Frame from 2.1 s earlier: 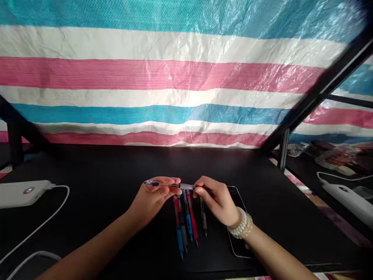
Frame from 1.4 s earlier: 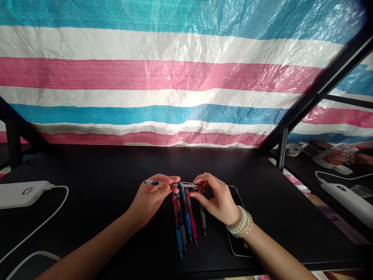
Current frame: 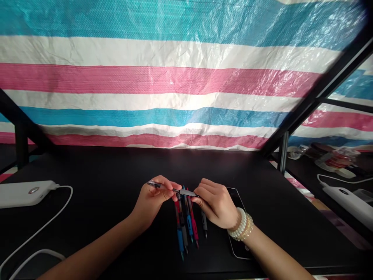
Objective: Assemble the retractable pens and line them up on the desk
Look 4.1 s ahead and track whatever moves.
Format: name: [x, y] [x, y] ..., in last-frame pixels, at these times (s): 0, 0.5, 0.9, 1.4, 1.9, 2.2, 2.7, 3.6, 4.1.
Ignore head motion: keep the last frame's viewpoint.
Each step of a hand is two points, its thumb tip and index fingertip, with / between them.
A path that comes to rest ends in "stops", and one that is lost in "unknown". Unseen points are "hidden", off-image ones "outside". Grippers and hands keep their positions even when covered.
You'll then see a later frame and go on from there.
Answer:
clear pen with gray grip: [174, 190] [174, 197] [173, 193] [175, 198] [173, 194] [171, 198] [168, 199] [166, 199] [164, 197]
left hand: [176, 189]/[171, 190] [178, 198]/[172, 205] [179, 193]/[166, 189] [179, 199]/[166, 197] [175, 193]/[171, 193] [173, 184]/[165, 158] [172, 190]/[166, 169] [169, 187]/[163, 170] [169, 186]/[163, 169]
right hand: [193, 197]/[197, 203] [192, 201]/[205, 217] [191, 199]/[193, 199] [190, 197]/[200, 211] [192, 200]/[191, 215] [195, 186]/[188, 200] [193, 188]/[190, 202] stops

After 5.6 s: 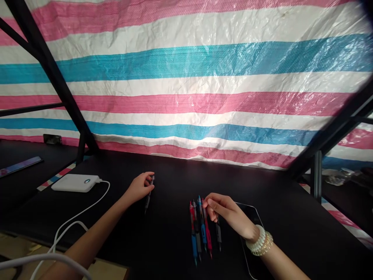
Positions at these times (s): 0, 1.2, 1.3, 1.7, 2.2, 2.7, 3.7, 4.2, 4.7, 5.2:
red pen with blue grip: [193, 233] [193, 198] [194, 198] [192, 203] [192, 204] [192, 200] [195, 207] [196, 200] [199, 197] [197, 180]
left hand: [154, 185]/[155, 175] [188, 194]/[196, 196] [190, 196]/[197, 195] [190, 197]/[192, 203] [187, 202]/[190, 212] [190, 199]/[195, 203] [190, 208]/[192, 218] [195, 197]/[194, 206] [197, 199]/[195, 198] [195, 184]/[194, 177]
right hand: [207, 198]/[204, 208] [205, 203]/[208, 216] [205, 201]/[211, 216] [208, 204]/[211, 214] [208, 204]/[210, 214] [204, 204]/[203, 203] [207, 210]/[205, 216] [203, 202]/[203, 210] [198, 205]/[209, 209] unknown

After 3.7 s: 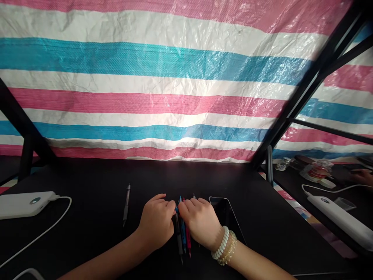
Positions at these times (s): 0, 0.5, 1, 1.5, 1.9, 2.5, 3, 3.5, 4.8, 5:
red pen with blue grip: [175, 209] [175, 203] [178, 200] [177, 182] [168, 201] [171, 230] [173, 234] [171, 236] [164, 230] [163, 229]
left hand: [169, 211]/[171, 222] [173, 199]/[173, 209] [176, 200]/[174, 199] [175, 185]/[173, 178] [165, 197]/[164, 199] [166, 228]/[167, 234] [160, 230]/[156, 221] [157, 229]/[155, 224] [150, 231]/[148, 226] [149, 229]/[146, 224]
right hand: [186, 210]/[185, 216] [182, 202]/[182, 211] [177, 206]/[188, 208] unknown

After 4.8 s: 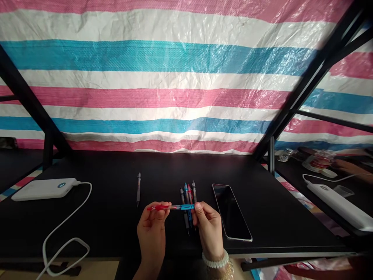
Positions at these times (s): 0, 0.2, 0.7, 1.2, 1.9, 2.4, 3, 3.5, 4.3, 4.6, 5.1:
red pen with blue grip: [174, 207] [173, 206] [173, 206] [172, 205] [172, 206] [172, 207] [175, 206] [178, 204] [181, 203] [179, 205] [176, 209]
right hand: [195, 203]/[193, 217] [193, 204]/[190, 212] [197, 201]/[192, 214] [193, 202]/[191, 201] [194, 202]/[190, 206] [194, 202]/[190, 207] [194, 204]/[191, 203] [202, 201]/[200, 202] [207, 201]/[205, 201] [206, 202]/[204, 203] [192, 207]/[194, 207]

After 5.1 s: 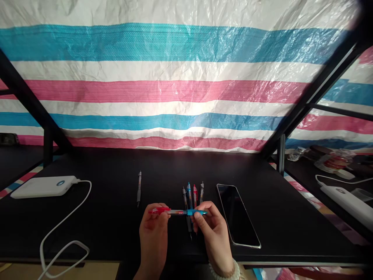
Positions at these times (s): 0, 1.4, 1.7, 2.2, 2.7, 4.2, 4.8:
red pen with blue grip: [178, 212] [172, 208] [171, 207] [172, 210] [171, 210] [170, 216] [169, 217]
left hand: [165, 211]/[161, 208] [169, 207]/[174, 203] [167, 205]/[172, 203] [168, 206]/[175, 205] [168, 208]/[175, 207] [166, 212]/[172, 218] [163, 207]/[150, 190]
right hand: [196, 211]/[198, 210] [198, 208]/[196, 213] [197, 209]/[193, 208] [199, 209]/[197, 227] [194, 213]/[194, 225] [191, 220]/[196, 239] [203, 211]/[192, 213]

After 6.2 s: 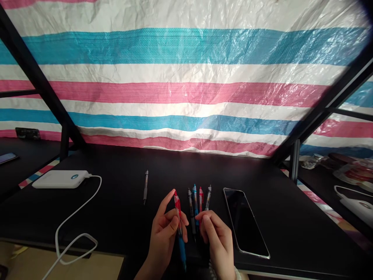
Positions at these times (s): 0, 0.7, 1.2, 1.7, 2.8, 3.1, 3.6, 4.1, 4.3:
red pen with blue grip: [180, 228] [183, 234] [163, 185] [152, 187] [153, 184] stops
black pen with gray grip: [192, 214] [192, 214] [192, 214] [192, 214] [174, 232] [172, 229] [177, 213] [183, 219] [181, 215]
left hand: [179, 214]/[174, 192] [183, 218]/[178, 200] [165, 180]/[163, 164] [157, 178]/[156, 171] [184, 214]/[190, 216] [163, 227]/[170, 215] [164, 212]/[164, 210] [181, 217]/[182, 213] [177, 213]/[180, 212]
right hand: [205, 215]/[196, 221] [204, 215]/[197, 222] [203, 214]/[195, 221] [205, 212]/[197, 219] [212, 212]/[205, 213] [218, 213]/[210, 215] [213, 214]/[206, 213] [207, 216]/[200, 228] [201, 218]/[193, 227]

